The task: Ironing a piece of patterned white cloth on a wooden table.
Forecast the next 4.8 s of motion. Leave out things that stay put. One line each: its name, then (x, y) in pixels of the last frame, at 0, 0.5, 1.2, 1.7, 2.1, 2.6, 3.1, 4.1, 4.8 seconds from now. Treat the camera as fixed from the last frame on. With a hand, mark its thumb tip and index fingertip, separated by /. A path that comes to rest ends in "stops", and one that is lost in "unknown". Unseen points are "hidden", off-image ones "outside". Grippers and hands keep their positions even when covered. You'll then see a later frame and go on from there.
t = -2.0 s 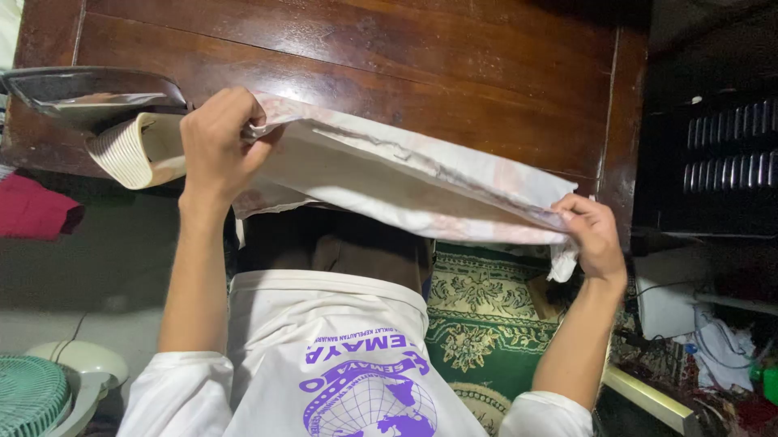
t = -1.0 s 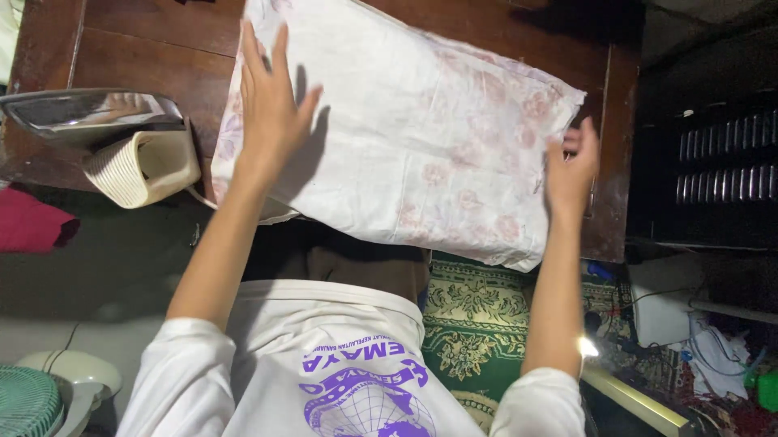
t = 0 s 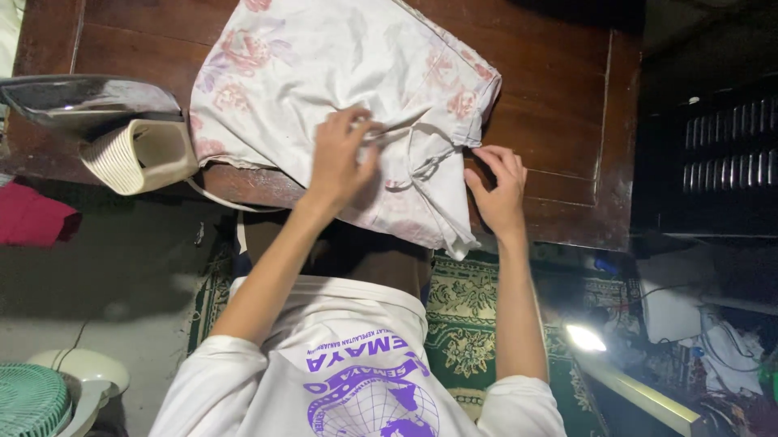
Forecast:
white floral-patterned cloth: (353, 109) (354, 112) (363, 123) (367, 117) (361, 113) (432, 134) (417, 141) (416, 151) (419, 131)
left hand: (378, 150)/(376, 131) (398, 130)/(393, 131) (365, 119)/(362, 122) (364, 125)/(360, 117) (368, 160)/(370, 144) (294, 107)/(299, 98) (388, 179)/(384, 158) (382, 178)/(387, 158) (400, 146)/(398, 119)
right hand: (465, 176)/(474, 152) (476, 169)/(474, 170) (554, 180)/(539, 188) (462, 156)/(459, 149) (461, 162)/(470, 153) (606, 161)/(596, 160) (441, 165)/(437, 152) (487, 131)/(480, 131) (466, 160)/(469, 154)

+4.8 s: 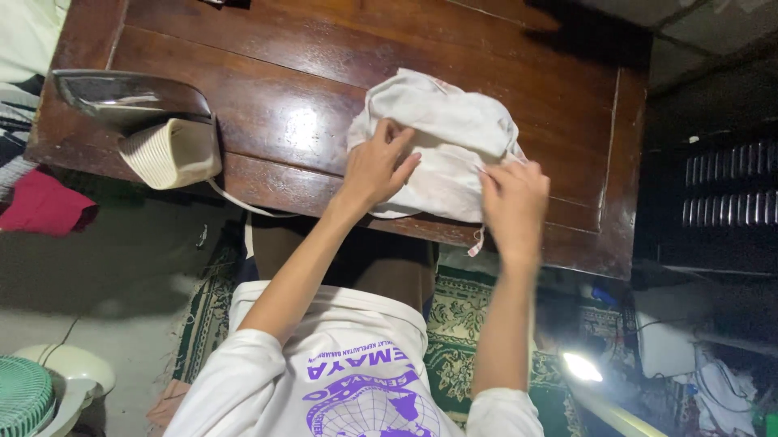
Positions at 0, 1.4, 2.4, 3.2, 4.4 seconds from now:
white floral-patterned cloth: (438, 146) (452, 157) (459, 161) (458, 161) (448, 152)
left hand: (419, 159)/(419, 133) (354, 133)/(352, 114) (375, 133)/(374, 126) (410, 158)/(407, 144) (382, 157)/(387, 155)
right hand: (481, 177)/(484, 171) (565, 170)/(558, 186) (559, 159)/(552, 174) (570, 151)/(557, 166) (460, 176)/(466, 145)

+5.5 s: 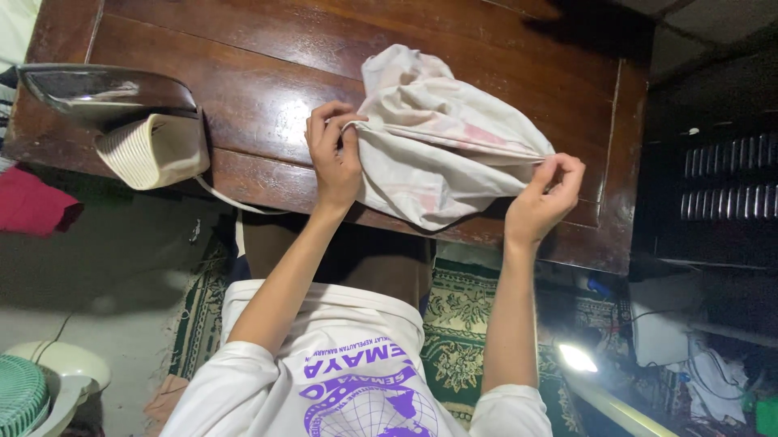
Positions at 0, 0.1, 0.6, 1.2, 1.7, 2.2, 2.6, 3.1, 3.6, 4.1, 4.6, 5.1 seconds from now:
left hand: (352, 127)/(362, 121) (352, 131)/(359, 115) (413, 179)/(410, 172) (414, 182)/(422, 152) (366, 129)/(364, 129) (401, 165)/(398, 154) (390, 164)/(398, 154) (412, 186)/(414, 172) (374, 138)/(369, 141) (398, 165)/(399, 158) (397, 160)/(399, 152) (407, 164)/(401, 155)
right hand: (550, 158)/(545, 164) (537, 158)/(532, 164) (602, 150)/(592, 149) (460, 175)/(474, 144) (517, 179)/(526, 196) (476, 155)/(482, 153) (515, 165)/(511, 164) (470, 158)/(473, 155) (494, 149)/(497, 136) (474, 163)/(470, 159) (449, 157)/(446, 145) (435, 151)/(432, 150)

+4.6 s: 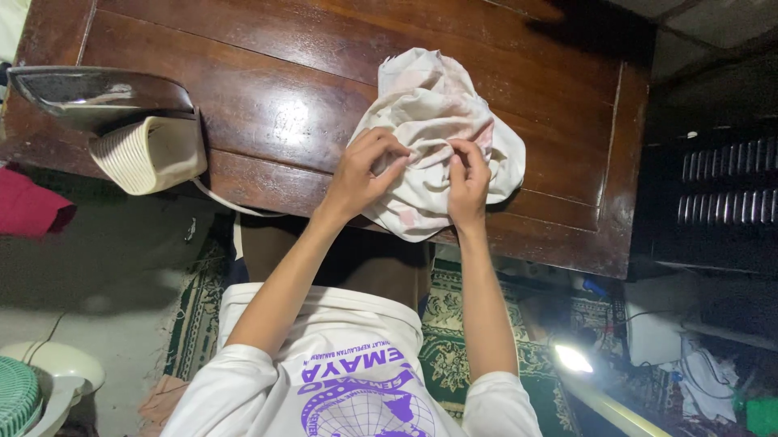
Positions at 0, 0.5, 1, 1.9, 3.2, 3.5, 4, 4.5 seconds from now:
white floral-patterned cloth: (434, 140) (434, 139) (427, 142) (432, 140) (413, 144) (418, 145) (426, 153) (423, 150)
left hand: (400, 160)/(402, 151) (410, 163)/(404, 154) (410, 167)/(410, 149) (388, 151)/(388, 140) (397, 182)/(396, 170) (355, 151)/(351, 136) (383, 183)/(399, 139) (387, 153)/(380, 148)
right hand: (452, 156)/(450, 144) (438, 150)/(435, 150) (449, 155)/(450, 143) (436, 164)/(437, 165) (489, 167)/(487, 158) (509, 167)/(512, 148) (436, 177)/(464, 134) (485, 152)/(486, 157)

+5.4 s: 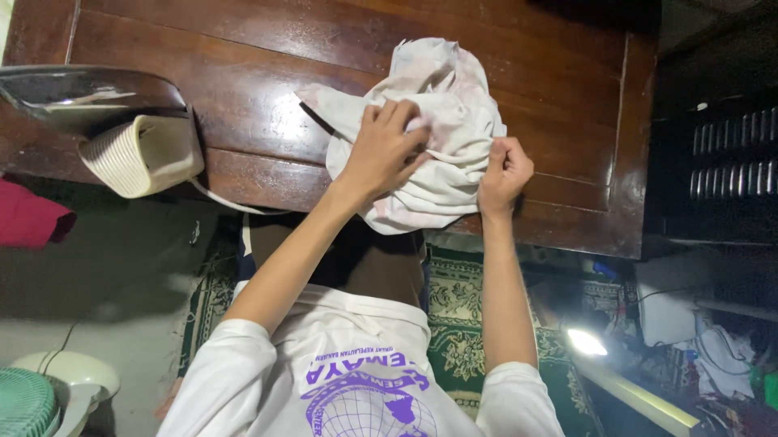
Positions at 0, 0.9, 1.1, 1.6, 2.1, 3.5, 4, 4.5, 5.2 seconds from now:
left hand: (432, 162)/(429, 131) (405, 128)/(393, 128) (402, 130)/(395, 132) (413, 146)/(411, 126) (407, 153)/(406, 137) (416, 168)/(415, 156) (419, 161)/(415, 151) stops
right hand: (497, 140)/(490, 150) (450, 162)/(456, 161) (423, 161)/(441, 145) (442, 167)/(445, 159) (449, 149)/(452, 141) (437, 164)/(436, 164) (458, 151)/(461, 156) (456, 148)/(461, 139) (436, 159)/(436, 151)

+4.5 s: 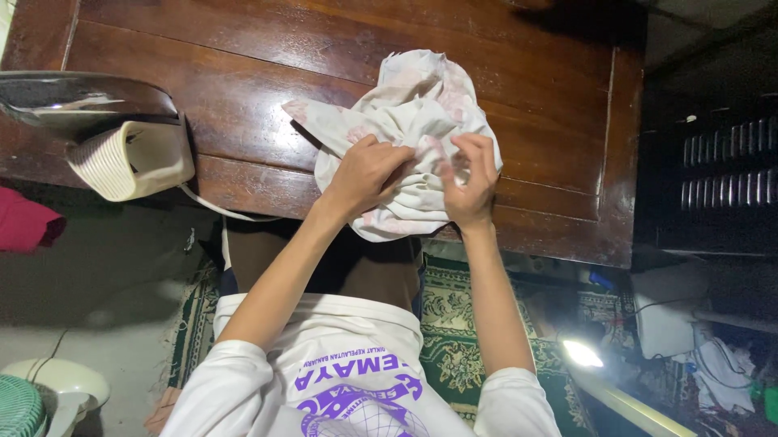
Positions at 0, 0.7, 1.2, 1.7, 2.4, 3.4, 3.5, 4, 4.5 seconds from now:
white floral-patterned cloth: (411, 141) (410, 140) (408, 141) (409, 141) (413, 142) outside (672, 19) (407, 90) (412, 102)
left hand: (411, 168)/(410, 158) (412, 167)/(411, 154) (414, 174)/(410, 162) (417, 174)/(402, 170) (388, 163)/(372, 112) outside outside (264, 67)/(267, 32) (349, 127)/(314, 81)
right hand: (450, 154)/(454, 144) (430, 164)/(429, 157) (438, 161)/(434, 154) (440, 164)/(443, 157) (538, 143)/(543, 148) outside outside (465, 191)/(458, 171) (508, 137)/(535, 110)

